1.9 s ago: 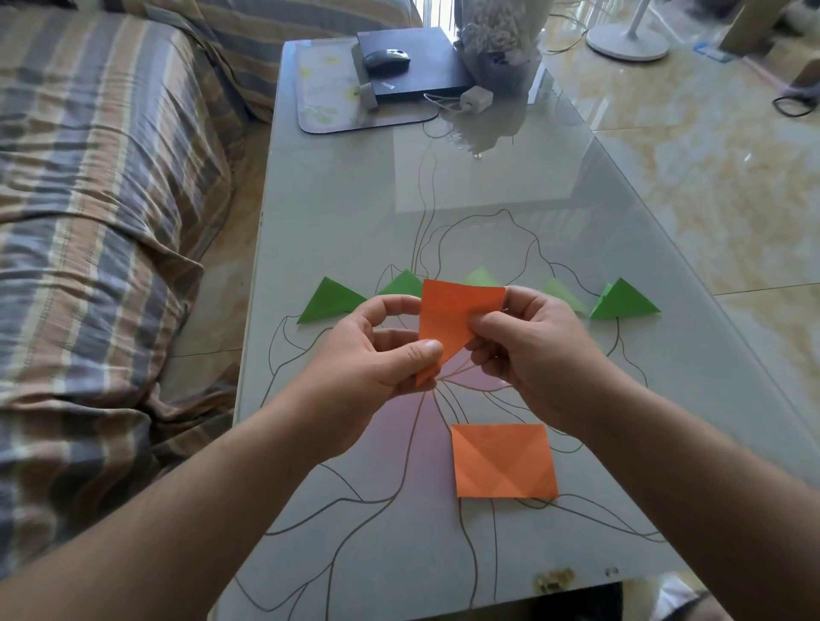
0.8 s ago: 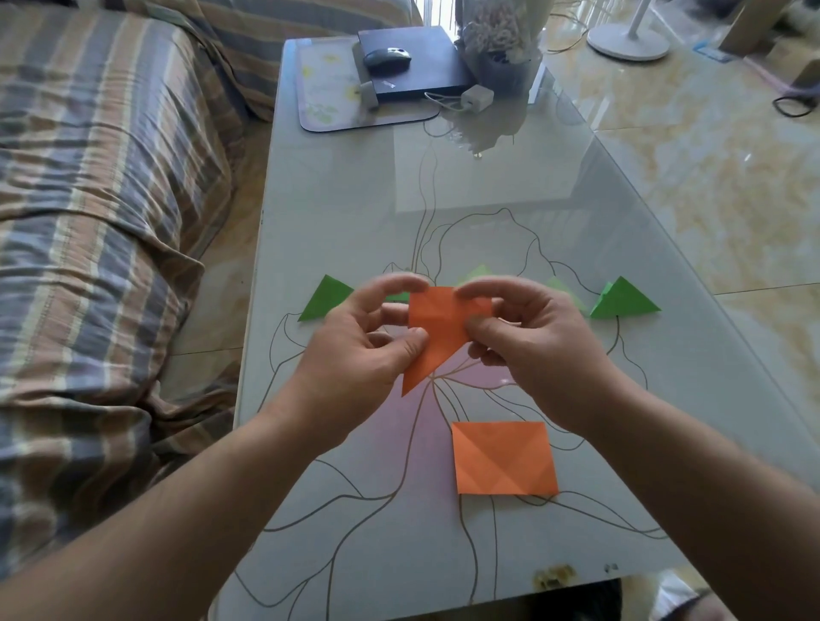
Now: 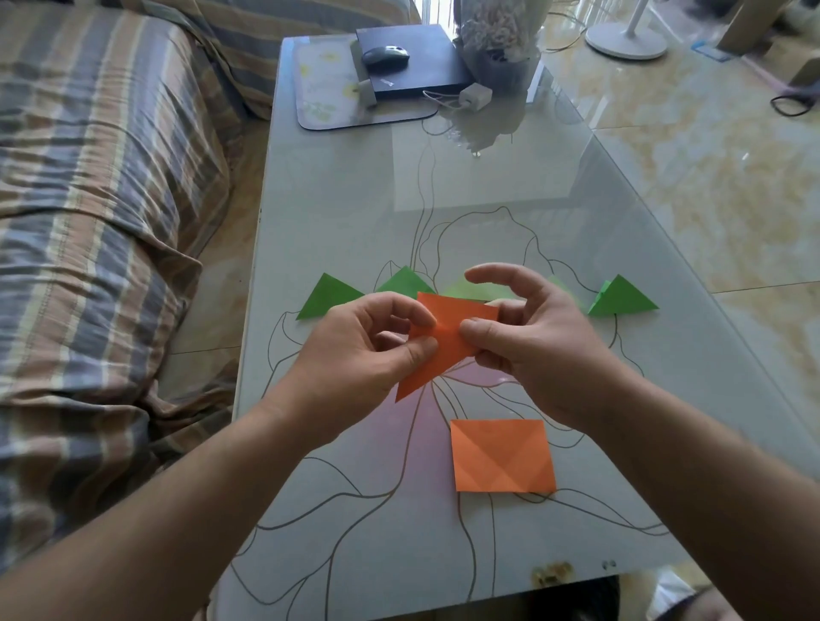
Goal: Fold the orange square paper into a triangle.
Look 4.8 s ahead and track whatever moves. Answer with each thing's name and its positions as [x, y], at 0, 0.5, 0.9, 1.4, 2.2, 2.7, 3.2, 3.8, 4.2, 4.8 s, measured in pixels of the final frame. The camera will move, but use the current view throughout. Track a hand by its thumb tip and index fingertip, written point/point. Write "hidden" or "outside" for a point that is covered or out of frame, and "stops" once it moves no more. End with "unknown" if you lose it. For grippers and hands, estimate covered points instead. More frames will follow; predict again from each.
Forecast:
orange origami paper: [443, 333] [436, 335] [432, 347] [435, 360] [411, 401] [399, 352] [423, 379] [424, 349] [412, 333] [409, 327]
left hand: [434, 345]/[434, 324] [432, 330]/[424, 313] [425, 327]/[425, 326] [435, 333]/[439, 336] [393, 377]/[399, 373] [402, 351]/[402, 323] [411, 345]/[434, 336] [417, 343]/[414, 304] [408, 335]/[389, 301] [413, 338]/[403, 310]
right hand: [461, 327]/[464, 280] [455, 332]/[456, 318] [449, 330]/[451, 329] [456, 336]/[456, 340] [443, 400]/[465, 408] [417, 384]/[438, 396] [421, 379]/[434, 334] [436, 344]/[442, 292] [456, 344]/[444, 300] [429, 382]/[420, 360]

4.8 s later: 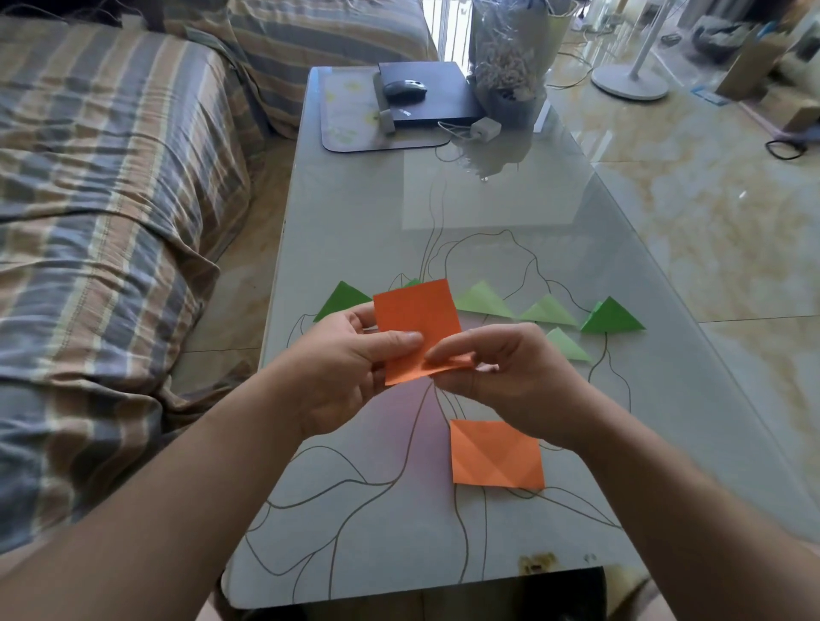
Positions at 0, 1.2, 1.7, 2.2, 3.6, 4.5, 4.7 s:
orange origami paper: [420, 328] [442, 307] [444, 314] [439, 306] [437, 300] stops
left hand: [425, 336]/[415, 314] [430, 335]/[411, 295] [439, 343]/[424, 320] [429, 338]/[422, 325] [426, 335]/[424, 347] [420, 329]/[419, 344] [420, 328]/[418, 340]
right hand: [435, 376]/[429, 356] [453, 336]/[471, 291] [452, 337]/[459, 307] [436, 350]/[438, 349] [447, 333]/[459, 348] [462, 323]/[465, 334] [461, 324]/[464, 335]

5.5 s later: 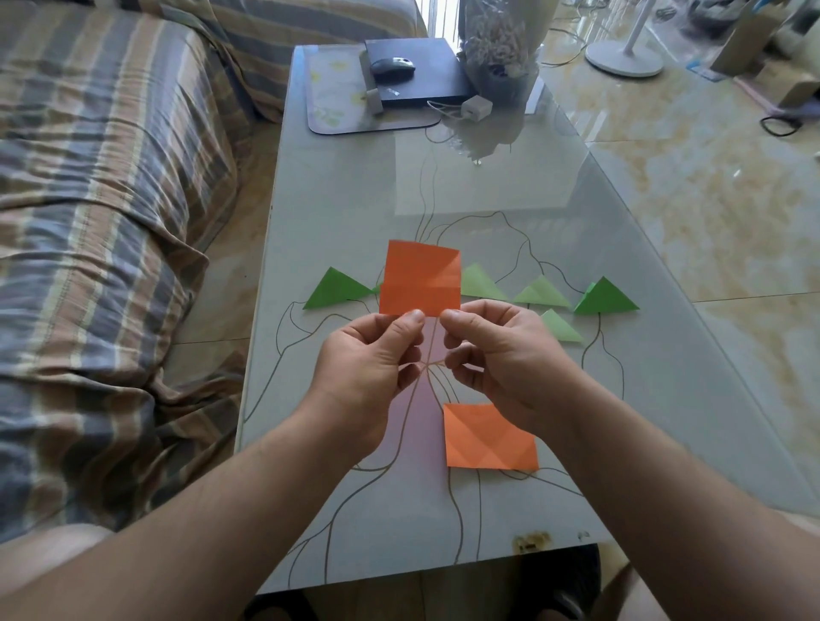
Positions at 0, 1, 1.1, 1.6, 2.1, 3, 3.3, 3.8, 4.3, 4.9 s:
orange origami paper: [422, 279] [430, 269] [429, 270] [427, 270] [426, 309] [411, 363] [405, 352] [404, 341] [414, 350] [409, 350]
left hand: [420, 313]/[421, 322] [390, 292]/[402, 307] [391, 294]/[401, 308] [389, 295]/[394, 307] [418, 318]/[392, 290] [417, 336]/[406, 299] [410, 331]/[399, 297] [403, 324]/[417, 298] [412, 331]/[423, 316] [432, 341]/[413, 280]
right hand: [440, 315]/[451, 324] [450, 309]/[463, 320] [450, 309]/[463, 320] [452, 307]/[461, 322] [466, 321]/[476, 328] [441, 335]/[437, 337] [432, 362]/[428, 337] [435, 361]/[431, 338] [441, 332]/[441, 333] [435, 333]/[436, 319]

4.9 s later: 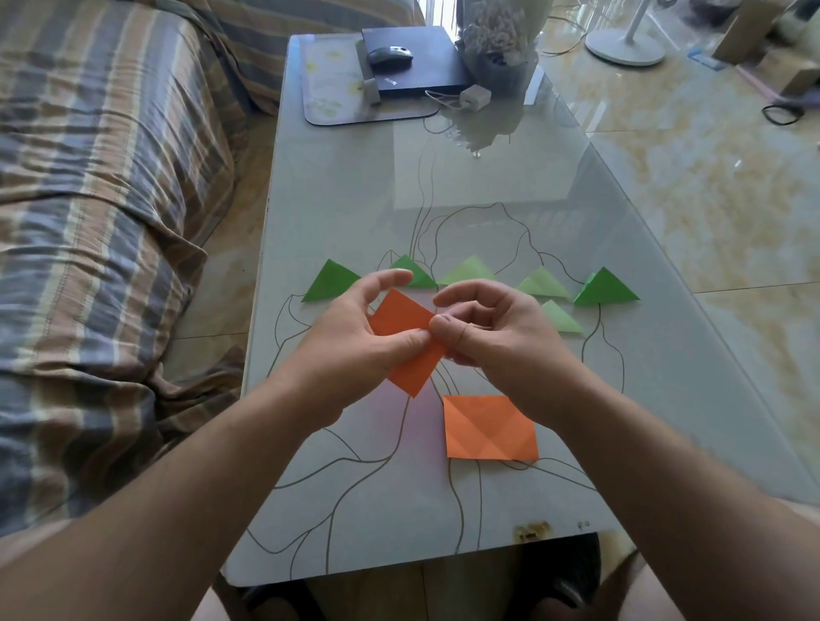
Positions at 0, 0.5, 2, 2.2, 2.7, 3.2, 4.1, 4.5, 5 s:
orange origami paper: [409, 341] [411, 343] [413, 319] [417, 323] [415, 327] [451, 353] [441, 366] [429, 352] [410, 324]
left hand: [431, 331]/[412, 270] [431, 330]/[408, 277] [413, 314]/[423, 314] [414, 308]/[432, 317] [411, 302]/[411, 286] [439, 334]/[441, 328] [420, 309]/[421, 319] [417, 306]/[417, 310] [393, 283]/[393, 289]
right hand: [434, 323]/[435, 309] [436, 332]/[437, 341] [433, 330]/[439, 331] [438, 322]/[444, 310] [444, 315]/[444, 307] [444, 315]/[446, 320] [436, 339]/[440, 350] [434, 334]/[439, 343] [437, 327]/[441, 337]

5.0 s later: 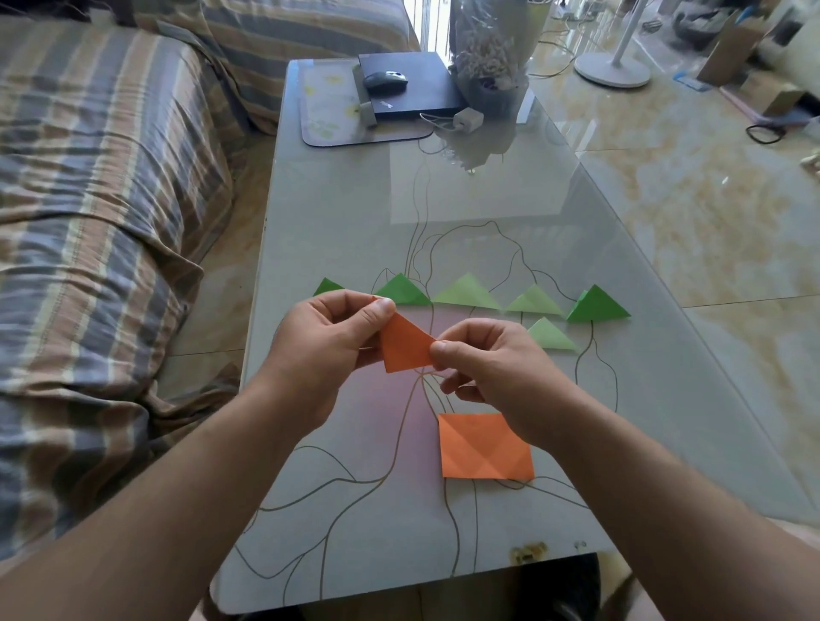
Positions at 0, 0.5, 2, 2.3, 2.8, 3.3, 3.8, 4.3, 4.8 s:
orange origami paper: [404, 344] [404, 327] [440, 364] [444, 353] [450, 341] [453, 309] [441, 306] [446, 320] [470, 323]
left hand: [387, 304]/[388, 309] [375, 294]/[381, 298] [403, 337]/[409, 338] [403, 332]/[407, 332] [404, 342]/[408, 346] [423, 346]/[430, 353] [409, 335]/[414, 343] [412, 333]/[407, 350] [443, 325]/[433, 340]
right hand: [431, 347]/[435, 357] [442, 340]/[444, 344] [443, 342]/[443, 348] [449, 327]/[453, 336] [455, 309]/[454, 313] [437, 339]/[446, 351] [456, 318]/[473, 331] [482, 337]/[480, 342] [500, 404]/[507, 393]

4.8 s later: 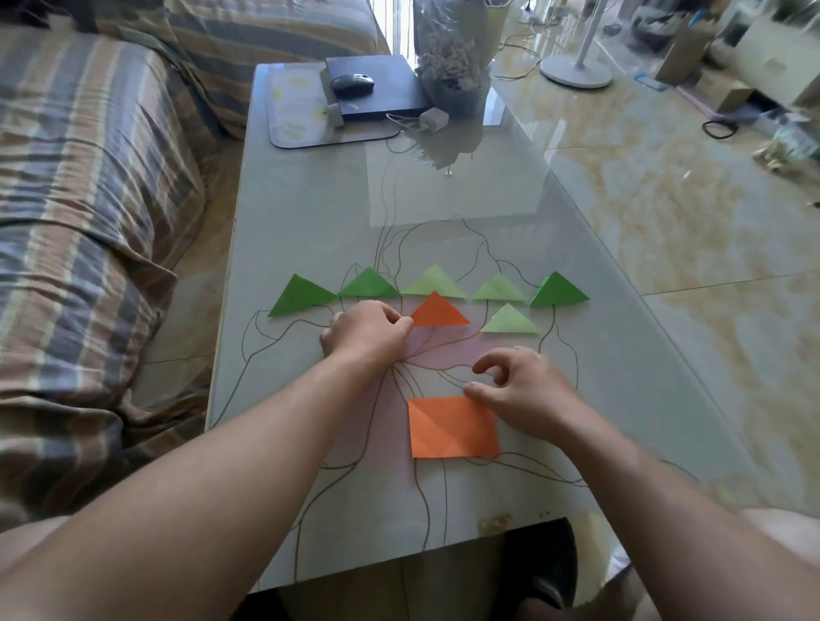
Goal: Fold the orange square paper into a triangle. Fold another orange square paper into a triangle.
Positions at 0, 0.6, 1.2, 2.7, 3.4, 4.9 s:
orange origami paper: [452, 428] [454, 426] [431, 404] [363, 323] [370, 328] [370, 338]
left hand: [410, 314]/[402, 329] [403, 312]/[387, 322] [403, 370]/[395, 363] [349, 327]/[356, 303] [361, 356]/[380, 323] [351, 310]/[368, 307]
right hand: [465, 385]/[473, 375] [464, 428]/[469, 389] [446, 377]/[452, 369] [393, 343]/[393, 336] [404, 330]/[416, 338] [401, 332]/[401, 303]

